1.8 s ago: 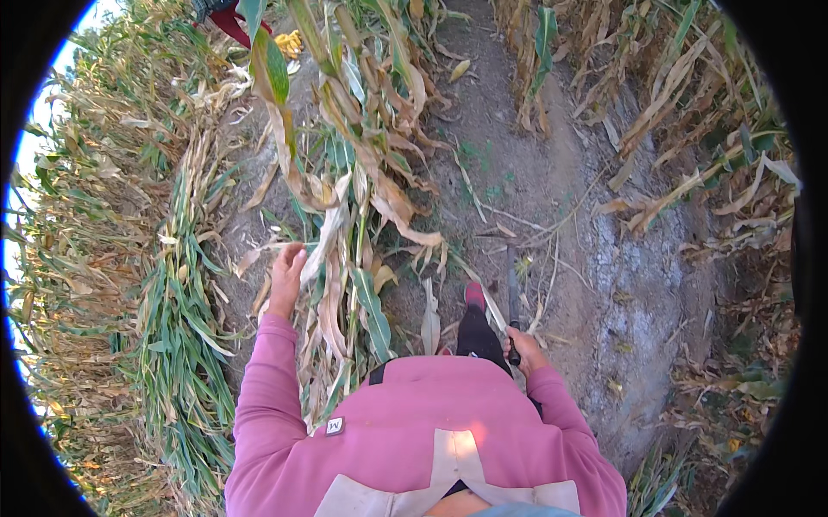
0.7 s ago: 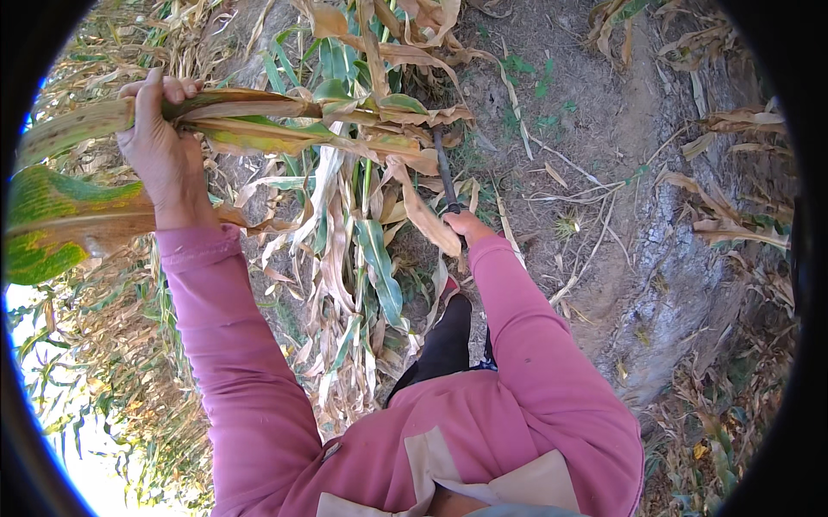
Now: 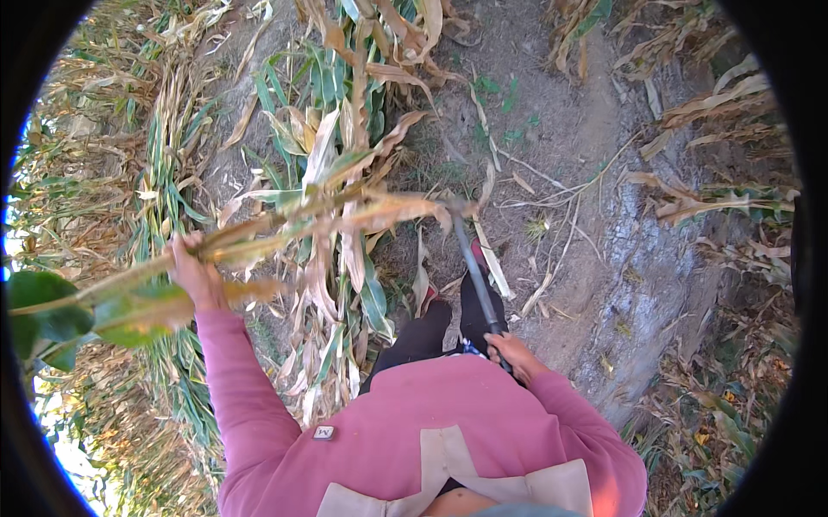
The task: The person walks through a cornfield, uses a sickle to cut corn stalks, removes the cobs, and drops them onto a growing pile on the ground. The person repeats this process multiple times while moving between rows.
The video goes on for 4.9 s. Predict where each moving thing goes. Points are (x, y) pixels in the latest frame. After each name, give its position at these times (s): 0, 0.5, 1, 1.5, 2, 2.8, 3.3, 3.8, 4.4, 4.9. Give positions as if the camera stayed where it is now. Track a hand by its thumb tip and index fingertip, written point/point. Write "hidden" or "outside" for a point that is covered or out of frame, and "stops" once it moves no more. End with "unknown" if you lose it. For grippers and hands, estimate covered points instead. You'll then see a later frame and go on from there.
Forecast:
long-handled sickle: (476, 278) (523, 233) (513, 267) (530, 213) (459, 107) (453, 140) (549, 183) (520, 203) (540, 231) (562, 206)
corn stalk with yellow-green leaves: (194, 249) (125, 343) (209, 179) (307, 174) (307, 174) (307, 174) hidden hidden hidden hidden
corn stalk with open husks: (362, 45) (362, 45) (362, 45) (362, 45) outside (232, 59) (86, 214) (170, 143) (320, 129) (320, 129)
left hand: (176, 228)/(175, 238) (128, 339)/(128, 344) (231, 303)/(213, 295) (241, 93)/(235, 83) outside (257, 8)/(263, 16) (95, 188)/(102, 194) (207, 274)/(204, 279) (238, 225)/(224, 219) (296, 218)/(293, 216)
right hand: (486, 334)/(492, 342) (513, 283)/(513, 291) (503, 303)/(505, 312) (518, 247)/(517, 259) (456, 121)/(457, 132) (451, 175)/(452, 189) (532, 213)/(529, 225) (514, 228)/(512, 237) (524, 263)/(520, 275) (543, 232)/(539, 242)

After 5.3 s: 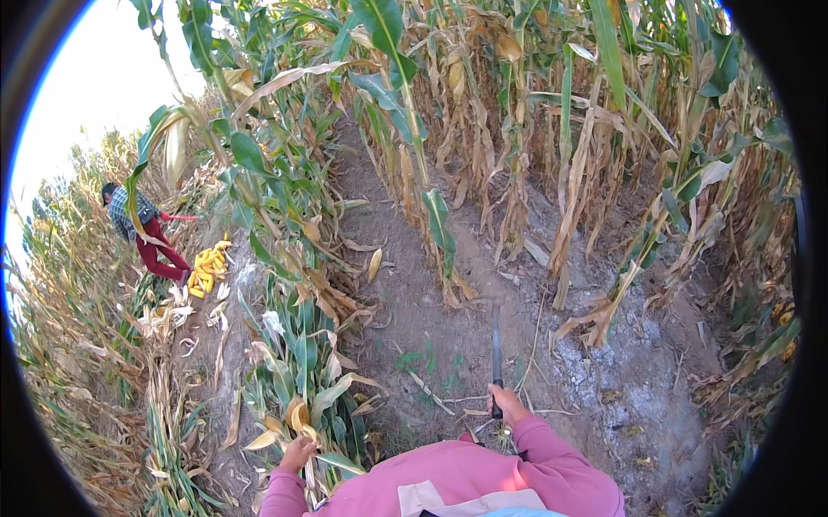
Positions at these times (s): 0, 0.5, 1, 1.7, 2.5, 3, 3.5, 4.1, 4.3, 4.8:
long-handled sickle: (497, 355) (495, 266) (452, 268) (454, 280) (456, 302) (456, 307) (479, 348) (450, 330) (429, 324) (441, 333)
corn stalk with green leaves: (414, 129) (414, 129) (414, 129) (417, 159) (406, 202) (391, 208) (264, 269) (133, 395) (142, 389) (223, 379)
left hand: (314, 446)/(312, 443) (349, 395)/(347, 393) (394, 292)/(393, 285) (435, 164)/(427, 160) (416, 177)/(409, 187) (395, 192)/(389, 202) (237, 272)/(246, 281) (141, 409)/(146, 416) (170, 435)/(172, 442) (271, 494)/(263, 495)
right hand: (490, 386)/(490, 396) (486, 303)/(488, 313) (456, 314)/(462, 321) (456, 341)/(465, 346) (450, 318)/(452, 325) (453, 328)/(454, 336) (475, 360)/(476, 366) (453, 342)/(456, 350) (437, 346)/(442, 353) (450, 355)/(455, 360)

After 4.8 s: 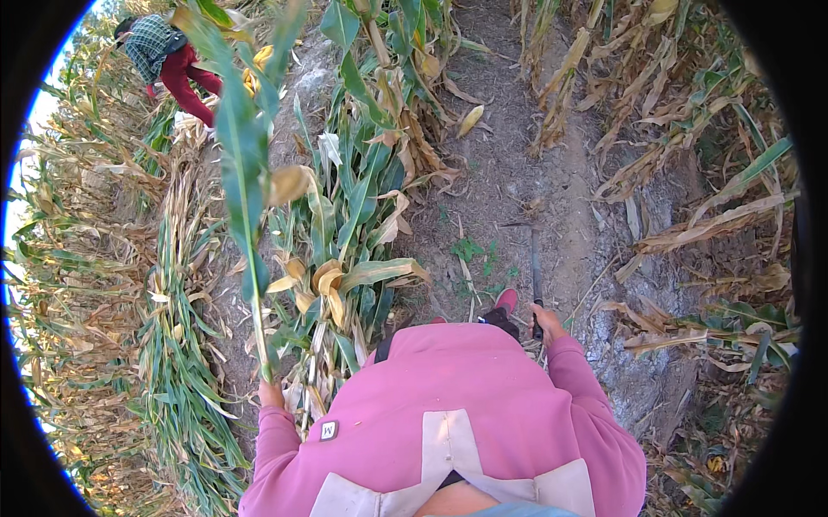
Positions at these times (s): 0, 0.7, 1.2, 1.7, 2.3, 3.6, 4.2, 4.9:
long-handled sickle: (536, 274) (549, 306) (570, 286) (615, 177) (622, 210) (596, 214) (549, 350) (517, 362)
corn stalk with green leaves: (252, 271) (287, 294) (287, 294) hidden hidden hidden hidden hidden
large pale ear of corn: outside outside outside outside outside outside (409, 204) (541, 198)
left hand: (277, 383)/(268, 381) (347, 300)/(346, 290) (332, 114)/(296, 95) outside outside (370, 9)/outside (400, 212)/(393, 217) (518, 198)/(518, 199)
right hand: (532, 304)/(533, 313) (538, 331)/(534, 338) (552, 346)/(549, 360) (577, 259)/(580, 263) (568, 280)/(571, 287) (556, 267)/(560, 274) (516, 359)/(510, 369) (481, 373)/(486, 371)

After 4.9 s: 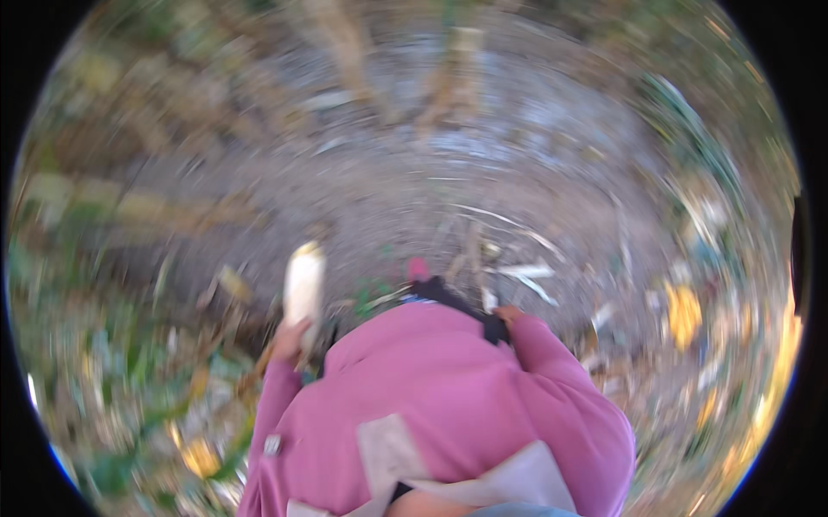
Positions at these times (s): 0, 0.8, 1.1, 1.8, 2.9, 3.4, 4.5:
long-handled sickle: (481, 278) (400, 240) (321, 276) (269, 250) (294, 226) (301, 240) (500, 357)
large pale ear of corn: (304, 295) (264, 328) (245, 318) (247, 295) (256, 266) (291, 294) (344, 248)
small yellowish ear of corn: (234, 284) (234, 284) (234, 284) (234, 284) (231, 280) (248, 299) hidden
left hand: (308, 321)/(308, 313) (266, 339)/(269, 337) (240, 328)/(247, 332) (237, 300)/(239, 309) (254, 280)/(248, 283) (262, 297)/(272, 299) (333, 259)/(335, 273)
right hand: (490, 320)/(488, 312) (421, 267)/(430, 270) (348, 304)/(358, 301) (275, 254)/(280, 258) (296, 236)/(300, 236) (310, 251)/(317, 251) (484, 367)/(479, 375)

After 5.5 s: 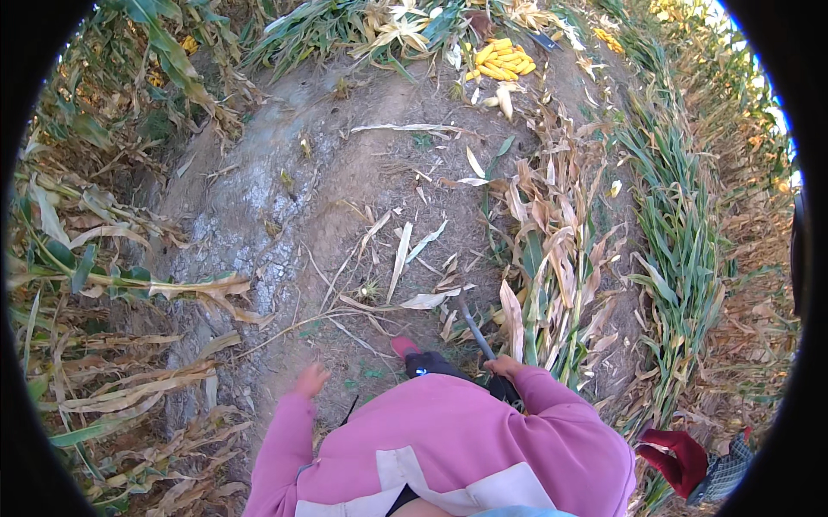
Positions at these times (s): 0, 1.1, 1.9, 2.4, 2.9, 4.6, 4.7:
long-handled sickle: (476, 333) (272, 366) (161, 301) (179, 307) (187, 319) (240, 303) (239, 303)
corn stalk with broad dark green leaves: (97, 278) (97, 278) (97, 278) (97, 278) (97, 278) (112, 310) (113, 313)
left hand: (330, 374)/(322, 368) (367, 502)/(364, 502) (296, 484)/(296, 479) (308, 471)/(310, 467) (296, 479)/(297, 476) (111, 298)/(110, 302) (114, 308)/(115, 310)
right hand: (484, 365)/(490, 374) (322, 383)/(328, 380) (184, 327)/(191, 325) (208, 331)/(212, 327) (208, 332)/(210, 331) (251, 318)/(257, 325) (250, 319)/(256, 326)

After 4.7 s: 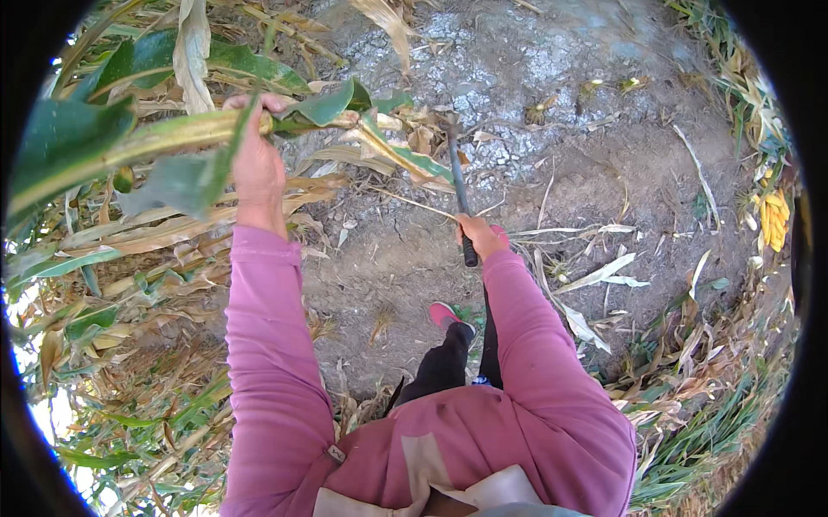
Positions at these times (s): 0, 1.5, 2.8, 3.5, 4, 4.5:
long-handled sickle: (459, 185) (484, 285) (462, 235) (379, 194) (370, 192) (363, 193)
corn stalk with broad dark green leaves: (246, 125) (222, 367) (108, 386) (159, 194) (193, 249) (222, 303)
corn stalk with dry tan leaves: (122, 245) (122, 245) (122, 245) (157, 193) (191, 219) (214, 277)
left hand: (254, 104)/(257, 108) (216, 361)/(218, 366) (139, 327)/(146, 325) (177, 173)/(173, 172) (193, 239)/(189, 232) (221, 298)/(213, 284)
right hand: (456, 215)/(457, 232) (488, 334)/(492, 346) (463, 283)/(474, 278) (387, 228)/(396, 231) (389, 213)/(398, 215) (389, 213)/(397, 215)

